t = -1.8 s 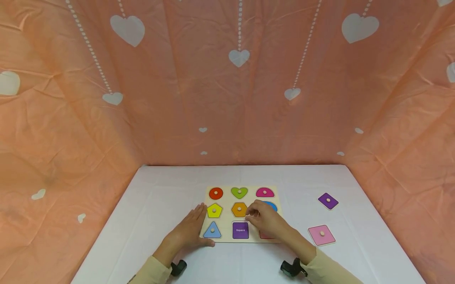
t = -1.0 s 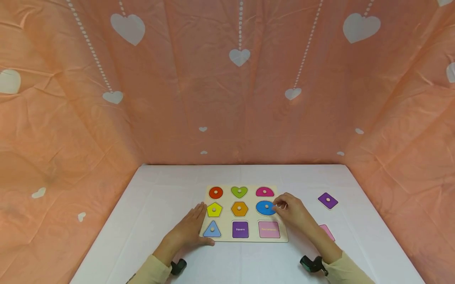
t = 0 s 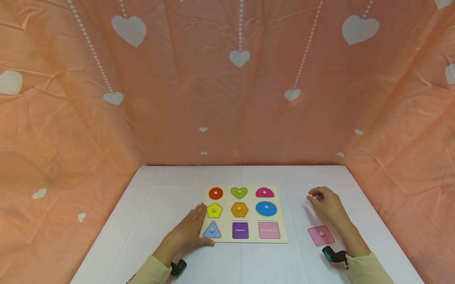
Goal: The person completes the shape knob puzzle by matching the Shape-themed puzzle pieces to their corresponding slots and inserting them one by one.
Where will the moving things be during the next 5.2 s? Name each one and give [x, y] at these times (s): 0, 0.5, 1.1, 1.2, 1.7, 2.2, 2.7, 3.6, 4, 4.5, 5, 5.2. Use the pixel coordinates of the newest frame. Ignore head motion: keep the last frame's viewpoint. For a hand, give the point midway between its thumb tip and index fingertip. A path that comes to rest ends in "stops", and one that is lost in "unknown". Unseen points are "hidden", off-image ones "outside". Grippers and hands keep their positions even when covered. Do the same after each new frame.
purple square puzzle piece: [327, 202] [327, 202] [327, 201] [327, 201] [327, 201] [324, 199] [313, 197] [292, 200] [279, 204] [267, 210] [255, 218] [250, 221]
right hand: [306, 196] [319, 194] [325, 200] [325, 201] [325, 202] [323, 200] [311, 198] [289, 201] [277, 205] [263, 212] [251, 219] [247, 222]

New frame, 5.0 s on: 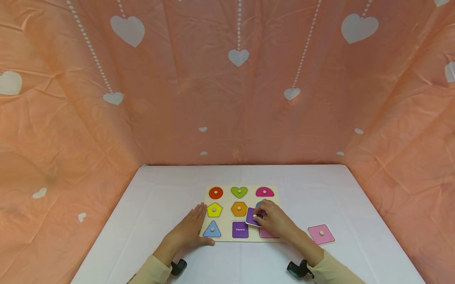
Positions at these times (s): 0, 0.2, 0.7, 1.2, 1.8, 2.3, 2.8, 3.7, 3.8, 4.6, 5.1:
purple square puzzle piece: [255, 217] [250, 220] [242, 227] stops
right hand: [251, 219] [247, 221] [238, 229] [236, 231] [235, 231] [237, 231] [244, 227] [275, 221] [278, 220] [306, 225] [312, 231]

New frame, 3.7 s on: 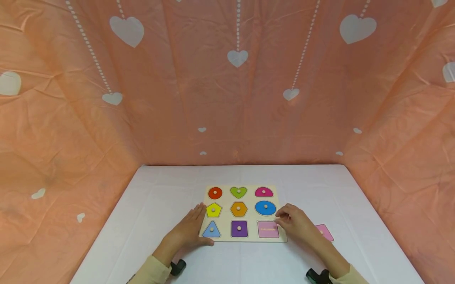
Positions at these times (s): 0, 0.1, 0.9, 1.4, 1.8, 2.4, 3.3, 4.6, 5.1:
pink rectangle puzzle piece: [322, 234] [322, 234] [322, 234] [322, 234] [319, 234] [315, 233] [292, 227] [268, 228] [268, 228]
right hand: [274, 221] [277, 220] [305, 225] [311, 231] [316, 235] [313, 233] [289, 227] [266, 229] [265, 229]

